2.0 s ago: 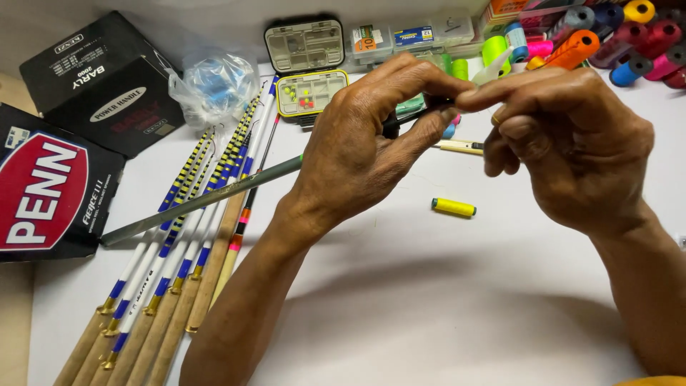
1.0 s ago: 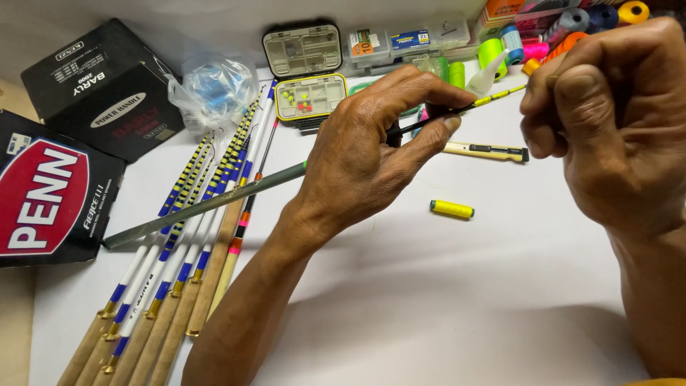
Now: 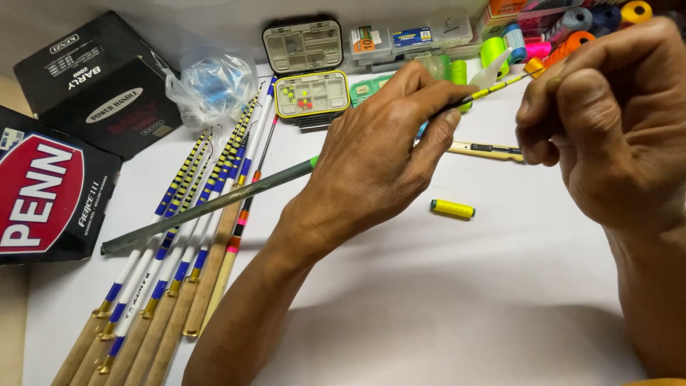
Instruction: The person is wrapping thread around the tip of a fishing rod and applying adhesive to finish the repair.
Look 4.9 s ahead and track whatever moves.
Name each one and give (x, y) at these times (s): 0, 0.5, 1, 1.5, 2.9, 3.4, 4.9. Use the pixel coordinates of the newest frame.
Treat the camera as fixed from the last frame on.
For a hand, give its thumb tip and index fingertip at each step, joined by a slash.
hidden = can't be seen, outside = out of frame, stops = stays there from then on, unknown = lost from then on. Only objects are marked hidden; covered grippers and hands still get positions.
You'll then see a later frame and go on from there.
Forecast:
left hand: (455, 118)/(473, 94) (452, 93)/(445, 138) (443, 97)/(429, 119) (445, 106)/(447, 91) (453, 111)/(458, 97) (449, 110)/(448, 112) (479, 135)/(436, 116)
right hand: (574, 65)/(573, 77) (531, 89)/(536, 93) (490, 105)/(489, 104) (470, 108)/(466, 98) (480, 106)/(473, 102) (483, 112)/(475, 108) (501, 112)/(483, 114)

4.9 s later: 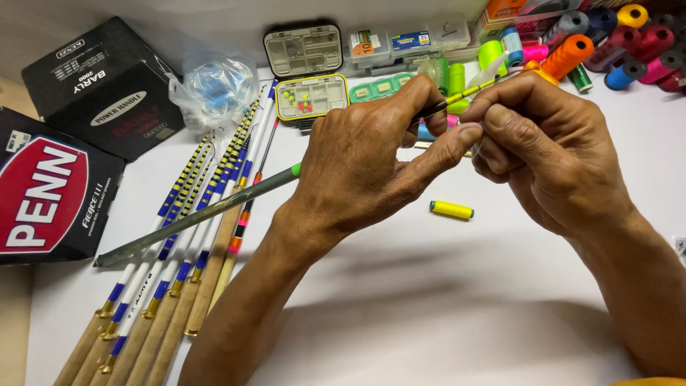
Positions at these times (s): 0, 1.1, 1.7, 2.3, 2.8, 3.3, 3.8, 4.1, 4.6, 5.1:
left hand: (472, 137)/(430, 118) (470, 140)/(427, 109) (482, 141)/(429, 128) (475, 138)/(427, 127) (476, 137)/(431, 130) (474, 139)/(430, 128) (475, 140)/(420, 125) (448, 136)/(431, 125) (424, 121)/(458, 84) (442, 116)/(477, 75)
right hand: (494, 114)/(476, 116) (532, 121)/(516, 126) (526, 114)/(507, 121) (519, 118)/(497, 129) (519, 121)/(497, 131) (517, 118)/(493, 136) (529, 116)/(507, 133) (492, 120)/(477, 130) (443, 135)/(440, 123) (452, 119)/(451, 123)

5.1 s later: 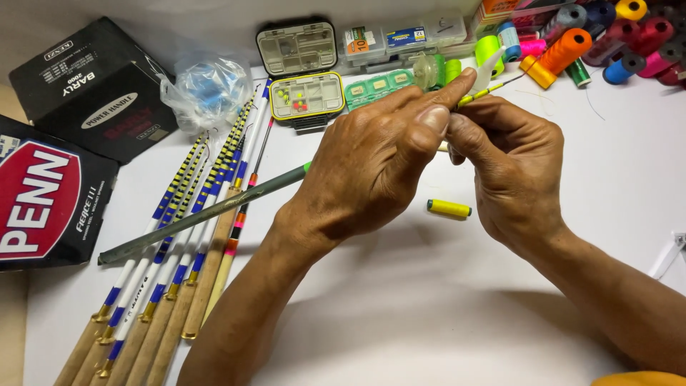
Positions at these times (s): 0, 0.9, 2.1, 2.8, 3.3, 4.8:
dark fishing rod with yellow-wrapped tip: (309, 168) (302, 168) (304, 168) (299, 158) (302, 160) (313, 183)
small white glue bottle: (480, 77) (480, 77) (480, 77) (480, 77) (480, 77) (498, 70)
small white glue cap: (501, 53) (501, 53) (501, 53) (538, 34) hidden (497, 107)
left hand: (436, 117)/(472, 73) (433, 114)/(419, 112) (458, 129)/(424, 114) (437, 107)/(404, 109) (442, 112)/(407, 113) (447, 147)/(417, 151)
right hand: (448, 118)/(447, 122) (465, 130)/(462, 133) (459, 124)/(456, 132) (533, 37)/(535, 24) (482, 65)/(487, 65) (494, 70)/(500, 53)

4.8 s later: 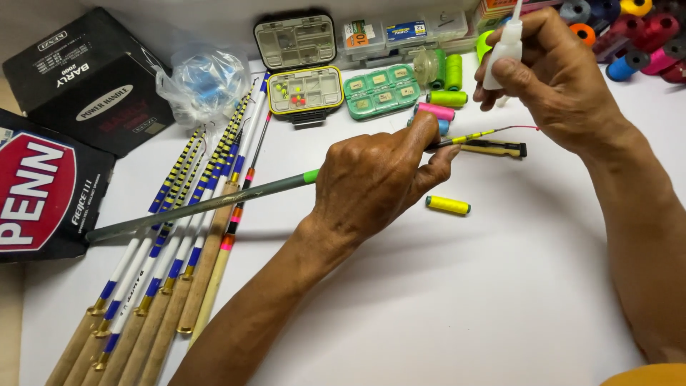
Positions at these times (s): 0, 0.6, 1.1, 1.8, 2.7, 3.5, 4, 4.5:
dark fishing rod with yellow-wrapped tip: (312, 177) (320, 180) (322, 181) (323, 182) (325, 182) (324, 181) (323, 171) (321, 166)
small white glue bottle: (503, 60) (498, 94) (485, 108) (487, 109) (489, 110) (502, 96) (554, 30) (496, 60)
left hand: (449, 142)/(418, 145) (457, 162)/(425, 162) (457, 169)/(429, 164) (459, 170)/(430, 166) (461, 170)/(427, 170) (459, 167)/(426, 170) (460, 154)/(425, 159) (417, 156)/(425, 153)
right hand: (498, 63)/(505, 46) (498, 85)/(481, 113) (476, 108)/(468, 128) (475, 110)/(472, 127) (476, 111)/(474, 128) (498, 88)/(486, 112) (537, 39)/(550, 7) (501, 62)/(513, 51)

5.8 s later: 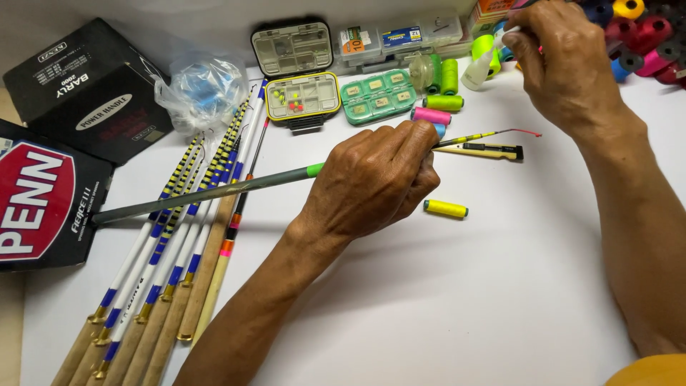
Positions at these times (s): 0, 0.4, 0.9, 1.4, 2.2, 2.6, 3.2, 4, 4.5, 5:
dark fishing rod with yellow-wrapped tip: (315, 170) (316, 170) (315, 169) (313, 169) (308, 167) (310, 165) (311, 162) stops
small white glue cap: (507, 32) (500, 42) stops
cream and black utility knife: (479, 151) (479, 151) (479, 151) (479, 151) (479, 151) (478, 149) (476, 147) (507, 147) (497, 148) (475, 138)
left hand: (404, 156)/(414, 157) (406, 158)/(413, 159) (407, 153)/(414, 155) (409, 144)/(419, 148) (435, 152)/(444, 144) (464, 159)/(445, 152) (458, 144)/(441, 148) (454, 134)/(440, 136) (454, 134)/(438, 134) (445, 129)/(435, 132)
right hand: (513, 35)/(511, 30) (505, 40)/(509, 45) (499, 46)/(500, 47) (509, 42)/(503, 5) (453, 158)/(455, 146) (455, 177)/(455, 171) (451, 157)/(460, 138) (500, 159)/(504, 150) (490, 156)/(501, 153) (492, 139)/(502, 158)

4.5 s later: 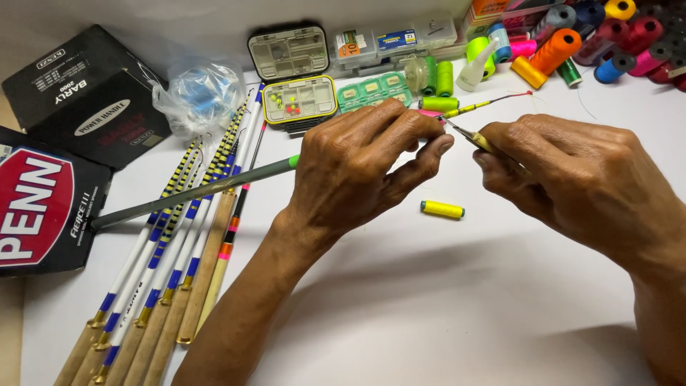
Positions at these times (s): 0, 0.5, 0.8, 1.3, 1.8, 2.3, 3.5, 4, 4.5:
dark fishing rod with yellow-wrapped tip: (305, 159) (306, 160) (307, 161) (305, 160) (307, 163) (306, 164) (305, 163) (336, 145) (384, 140)
cream and black utility knife: (491, 148) (469, 138) (469, 141) (456, 167) (458, 158) (464, 160) (451, 167) stops
left hand: (447, 135)/(432, 135) (439, 130)/(429, 133) (426, 134)/(421, 142) (436, 120)/(412, 117) (445, 133)/(415, 126) (442, 131)/(413, 132) (403, 146)/(409, 113) (398, 132)/(390, 122) (417, 137)/(405, 123)
right hand: (484, 156)/(495, 153) (486, 139)/(496, 158) (482, 143)/(485, 150) (451, 176)/(471, 179) (445, 161)/(430, 155) (438, 163)/(428, 158) (448, 127)/(443, 111) (513, 79)/(508, 76) (566, 49)/(559, 53)

